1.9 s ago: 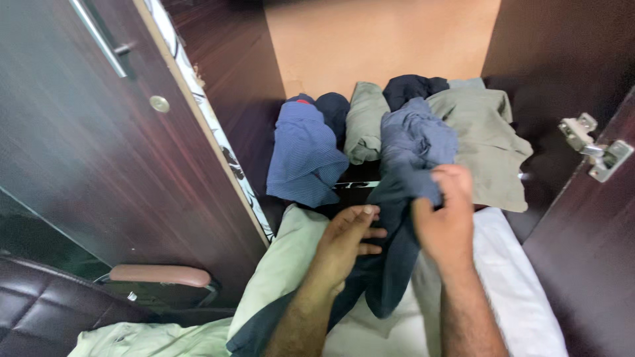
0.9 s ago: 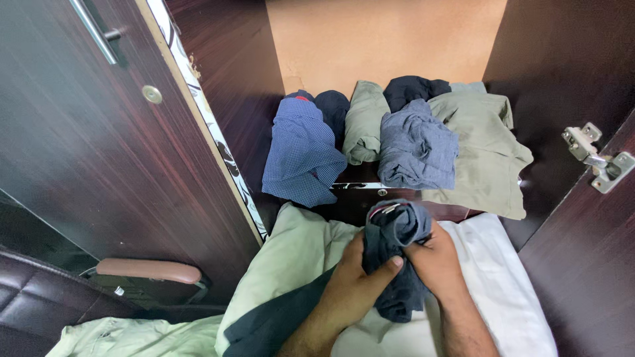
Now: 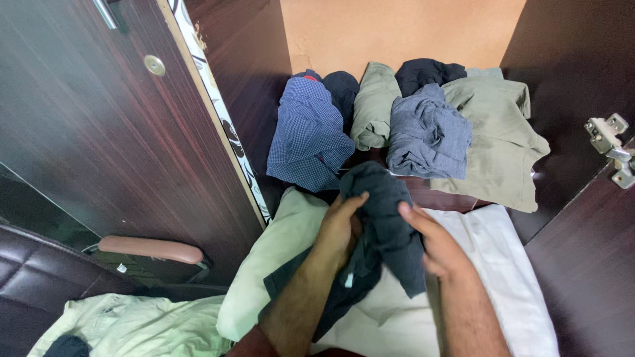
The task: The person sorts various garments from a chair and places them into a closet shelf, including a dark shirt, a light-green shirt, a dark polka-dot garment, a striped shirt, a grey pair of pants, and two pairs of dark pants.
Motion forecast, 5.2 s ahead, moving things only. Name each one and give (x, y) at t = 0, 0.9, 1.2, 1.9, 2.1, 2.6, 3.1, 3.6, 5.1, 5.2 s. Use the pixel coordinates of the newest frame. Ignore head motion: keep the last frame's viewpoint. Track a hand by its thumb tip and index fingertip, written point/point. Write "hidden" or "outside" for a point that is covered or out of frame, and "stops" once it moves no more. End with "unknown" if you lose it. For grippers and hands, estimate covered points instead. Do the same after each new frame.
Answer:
dark grey garment: (381, 223) (358, 222) (378, 223) (361, 217) (374, 203) (366, 150) (368, 154) (365, 164) stops
dark navy garment: (67, 348) (67, 348) (67, 348) (67, 348) (67, 348) (67, 348) (67, 348) (67, 348) outside outside
left hand: (363, 193)/(371, 181) (328, 194)/(351, 188) (356, 197)/(344, 189) (330, 191)/(355, 189) (337, 173)/(354, 174) (355, 134)/(357, 123) (359, 136)/(358, 127) (275, 218)/(278, 199) (24, 326)/(34, 321) (44, 291)/(53, 283)
right hand: (402, 209)/(386, 198) (396, 195)/(382, 192) (394, 199)/(384, 190) (384, 201)/(371, 197) (391, 187)/(393, 170) (364, 134)/(387, 123) (370, 141)/(397, 115) (272, 210)/(274, 190) (88, 330)/(89, 326) (102, 297)/(99, 292)

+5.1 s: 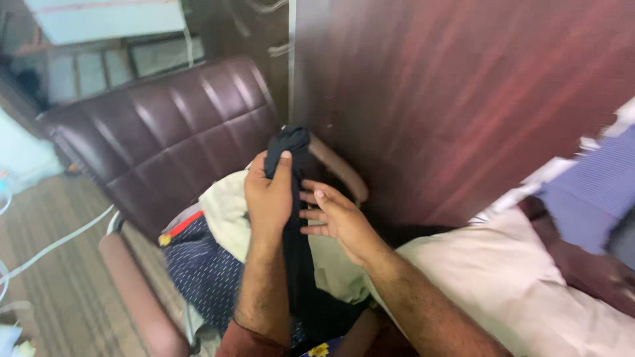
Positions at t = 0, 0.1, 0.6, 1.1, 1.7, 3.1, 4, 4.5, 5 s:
dark navy garment: (295, 203) (348, 178) hidden outside outside outside outside outside outside
left hand: (284, 153)/(285, 152) (335, 137)/(335, 134) outside outside outside outside outside outside outside
right hand: (318, 190)/(304, 184) (360, 175)/(339, 164) outside outside outside outside outside outside outside

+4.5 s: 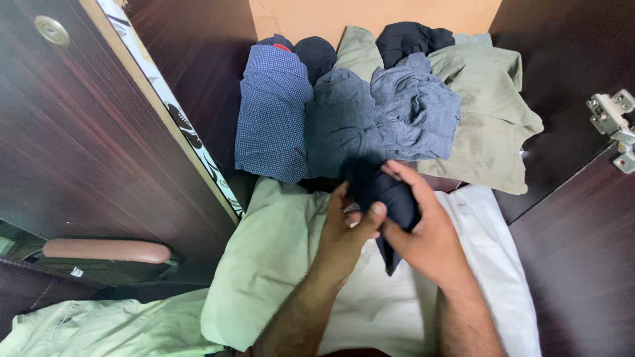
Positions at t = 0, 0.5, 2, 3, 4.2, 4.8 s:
dark navy garment: (385, 201) (371, 208) (333, 72) hidden hidden (317, 61)
light green shorts: (114, 327) (114, 327) (114, 327) (114, 327) outside outside
left hand: (374, 206)/(353, 184) (349, 199)/(352, 183) (310, 83)/(291, 66) (5, 353)/outside (87, 347)/(51, 314) (24, 297)/outside
right hand: (387, 218)/(400, 165) (398, 208)/(386, 188) (370, 79)/(377, 64) (9, 347)/outside (87, 272)/(60, 292) (79, 251)/(44, 249)

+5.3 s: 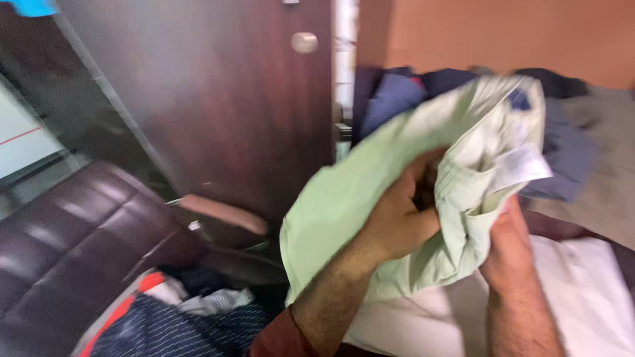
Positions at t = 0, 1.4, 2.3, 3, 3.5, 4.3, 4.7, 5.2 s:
light green shorts: (427, 178) (418, 253) (407, 263) (451, 270) (446, 253) (431, 263) (444, 259) (536, 143)
left hand: (455, 207)/(448, 152) (471, 247)/(479, 236) (488, 264)/(469, 238) (454, 251)/(445, 236) (496, 275)/(466, 238) (421, 229)/(446, 230) (440, 227)/(427, 219) (516, 100)/(496, 101)
right hand: (500, 204)/(479, 164) (521, 262)/(475, 255) (484, 314)/(495, 234) (515, 267)/(520, 232) (489, 280)/(522, 228) (503, 266)/(483, 239) (502, 262)/(492, 239) (610, 133)/(604, 108)

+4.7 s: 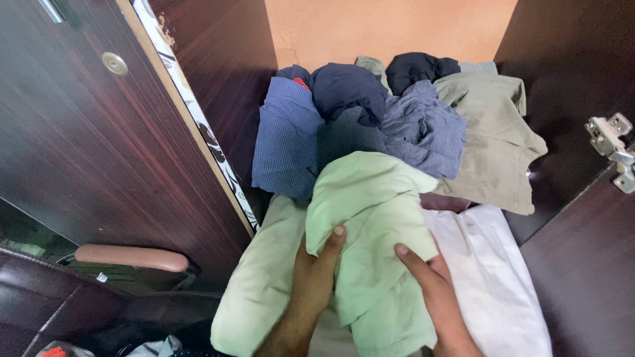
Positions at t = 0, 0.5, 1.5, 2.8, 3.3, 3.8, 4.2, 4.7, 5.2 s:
light green shorts: (372, 243) (431, 121) (406, 97) hidden hidden hidden hidden hidden hidden
left hand: (340, 227)/(336, 217) (384, 96)/(375, 96) (372, 100)/(355, 91) outside outside outside outside outside (19, 331)/(40, 321)
right hand: (399, 248)/(393, 226) (458, 120)/(456, 95) (409, 106)/(438, 76) outside outside outside outside outside (78, 337)/(76, 331)

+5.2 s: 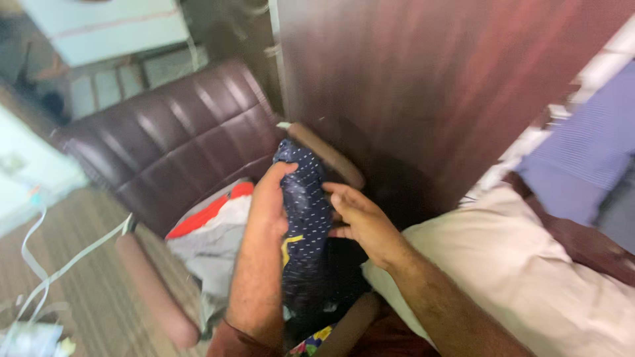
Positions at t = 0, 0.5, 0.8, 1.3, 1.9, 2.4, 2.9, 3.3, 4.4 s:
navy polka-dot shorts: (306, 218) outside outside outside outside outside outside outside outside
left hand: (294, 167)/(304, 168) outside outside outside outside outside outside outside outside
right hand: (335, 198)/(322, 191) outside outside outside outside outside outside outside outside

